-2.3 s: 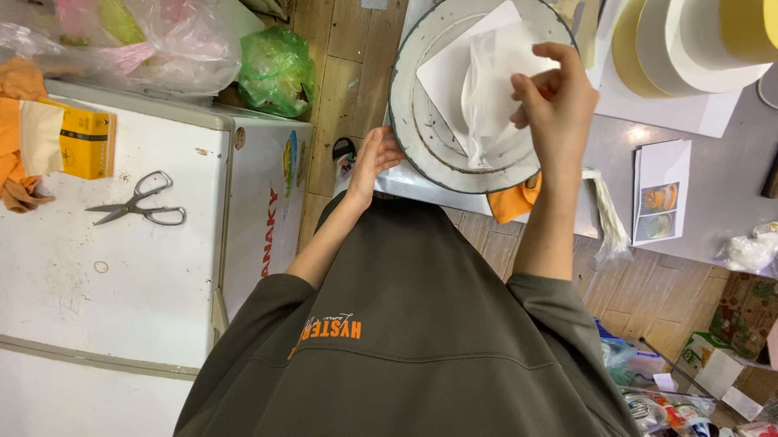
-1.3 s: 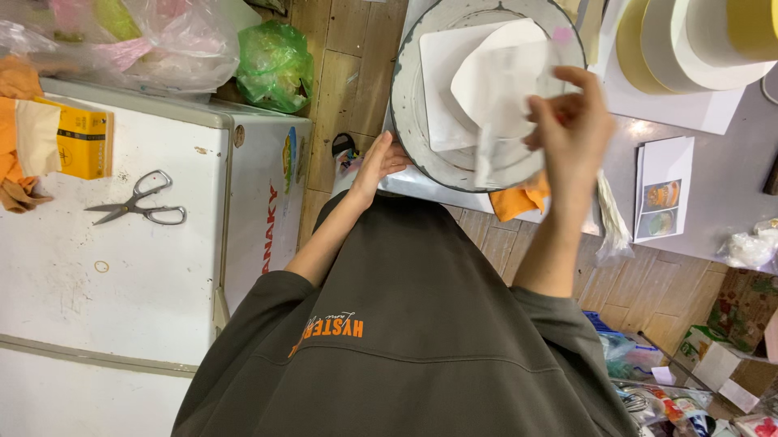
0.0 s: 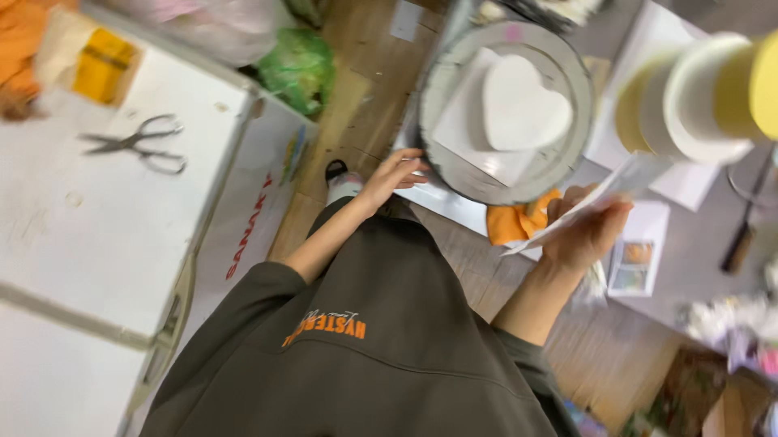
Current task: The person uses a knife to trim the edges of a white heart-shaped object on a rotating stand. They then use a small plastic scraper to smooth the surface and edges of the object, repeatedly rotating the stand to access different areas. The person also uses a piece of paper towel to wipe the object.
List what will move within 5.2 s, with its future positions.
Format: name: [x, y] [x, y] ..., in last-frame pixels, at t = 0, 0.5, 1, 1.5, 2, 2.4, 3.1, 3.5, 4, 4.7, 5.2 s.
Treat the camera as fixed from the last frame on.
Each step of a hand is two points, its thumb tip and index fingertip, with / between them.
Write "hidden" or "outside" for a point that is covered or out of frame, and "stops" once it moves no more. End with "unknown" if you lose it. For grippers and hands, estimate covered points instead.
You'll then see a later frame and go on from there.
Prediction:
clear plastic scraper sheet: [590, 204] [444, 148] [201, 167] [345, 206] [582, 272] [643, 171] [653, 81] [714, 62] [688, 149] [334, 179] [288, 199]
beige paper towel: [596, 75] [596, 75] [596, 75] [596, 75] [596, 75] [596, 75] [624, 68] [642, 19] [545, 62] [306, 138] [256, 201]
left hand: [412, 159]/[418, 152] [153, 148]/[160, 139] [44, 60]/[19, 51] [99, 82]/[79, 64] [338, 156]/[344, 148] [429, 156]/[432, 148] [420, 154]/[421, 148] [407, 159]/[409, 152] [443, 141]/[442, 84] [252, 136]/[254, 121] [231, 190]/[234, 170]
right hand: [624, 212]/[602, 209] [466, 148]/[459, 140] [205, 134]/[201, 129] [370, 195]/[355, 200] [603, 255]/[592, 235] [688, 139]/[643, 132] [710, 45]/[624, 72] outside/[683, 6] outside/[582, 60] [348, 146]/[353, 159] [297, 183]/[309, 195]

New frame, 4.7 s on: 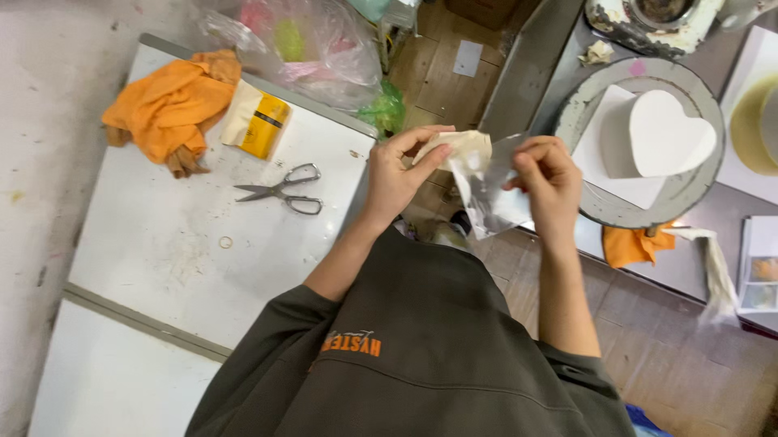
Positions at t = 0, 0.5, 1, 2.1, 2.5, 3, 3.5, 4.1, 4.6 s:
clear plastic scraper sheet: [501, 185] [475, 202] [439, 223] [414, 214] [428, 215] [426, 176] [402, 116] [497, 190] [650, 213]
round chipped cake turntable: [639, 143] [639, 143] [639, 143] [639, 143] [639, 143] [639, 143] [639, 143] [639, 143] [594, 129]
white heart-shaped cake: [667, 134] [667, 134] [667, 134] [667, 134] [667, 134] [667, 134] [667, 134] [667, 134] [618, 122]
white square cake board: [632, 146] [632, 146] [632, 146] [632, 146] [632, 146] [632, 146] [632, 146] [632, 146] [585, 133]
beige paper towel: [459, 152] [422, 210] [420, 201] [382, 182] [397, 190] [390, 212] [333, 238] [279, 237] [258, 214]
left hand: [444, 147]/[442, 134] [442, 193]/[448, 175] [422, 201]/[432, 179] [388, 188]/[383, 147] [400, 188]/[388, 138] [399, 206]/[380, 158] [335, 220]/[317, 199] [282, 188]/[257, 175] [534, 153]/[513, 131]
right hand: [521, 153]/[520, 166] [486, 186]/[498, 197] [447, 206]/[466, 206] [419, 216]/[427, 214] [437, 208]/[432, 210] [443, 170]/[431, 184] [423, 110]/[406, 120] [492, 207]/[501, 193] [608, 218]/[630, 212]

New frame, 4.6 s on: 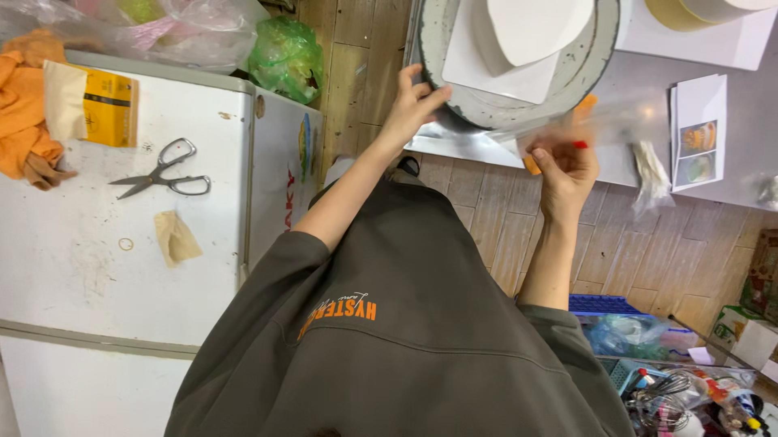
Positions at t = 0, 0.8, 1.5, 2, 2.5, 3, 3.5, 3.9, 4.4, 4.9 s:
clear plastic scraper sheet: [577, 127] [552, 80] [572, 64] [597, 65] [597, 64] [598, 55] [673, 88] [658, 62] [613, 79] [596, 86]
round chipped cake turntable: [518, 36] [520, 29] [524, 31] [531, 27] [534, 32] [538, 33] [543, 32] [539, 36] stops
white heart-shaped cake: [537, 22] [539, 11] [550, 11] outside [575, 2] [586, 3] [595, 3] [588, 14] [586, 17] [582, 20]
white square cake board: [508, 44] [505, 41] [508, 39] [513, 24] [529, 24] [534, 24] [547, 23] [542, 38] [534, 43] [535, 46]
left hand: [443, 90]/[420, 67] [436, 79]/[437, 81] [429, 69]/[419, 69] [394, 51]/[410, 48] [392, 50]/[408, 46] [403, 73]/[417, 72] [383, 39]/[402, 34] [405, 52]/[421, 58] [401, 56]/[419, 62] [404, 64]/[419, 70]
right hand: [536, 145]/[557, 132] [538, 84]/[548, 79] [566, 72]/[577, 69] [583, 76]/[594, 74] [584, 76]/[596, 73] [584, 72]/[595, 77] [635, 104]/[644, 106] [620, 101]/[634, 90] [589, 104]/[597, 94] [566, 110]/[573, 97]

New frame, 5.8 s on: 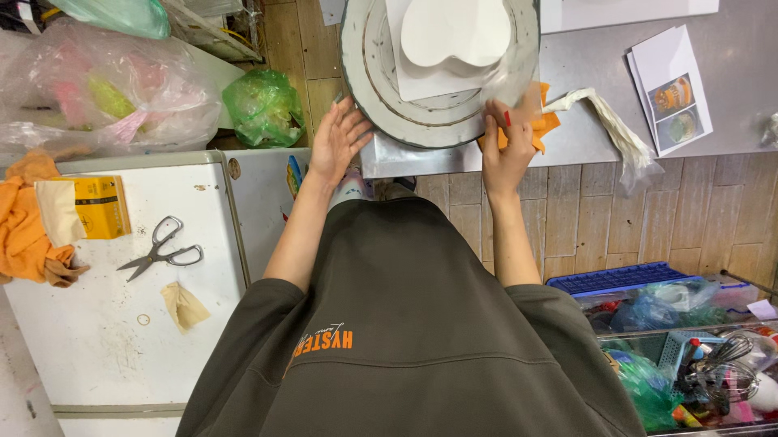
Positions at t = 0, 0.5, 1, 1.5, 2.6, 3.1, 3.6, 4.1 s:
clear plastic scraper sheet: [511, 83] [493, 70] [499, 71] [517, 81] [520, 108] [501, 96] [504, 85] [522, 65]
white heart-shaped cake: [456, 29] [449, 28] [447, 27] [439, 32] [442, 41] [437, 40] [445, 37] [445, 32]
white square cake board: [446, 41] [438, 41] [436, 40] [424, 51] [439, 62] [432, 60] stops
left hand: [333, 108]/[352, 100] [334, 113]/[359, 105] [332, 112]/[350, 103] [380, 147]/[401, 144] [350, 126]/[373, 121] [327, 115]/[347, 100] [343, 127]/[367, 117] [327, 122]/[351, 106]
right hand: [489, 117]/[494, 103] [470, 103]/[475, 88] [489, 103]/[486, 92] [495, 109]/[494, 97] [512, 130]/[511, 121] [507, 101]/[513, 96] [489, 94]/[498, 92] [503, 81]/[514, 77]

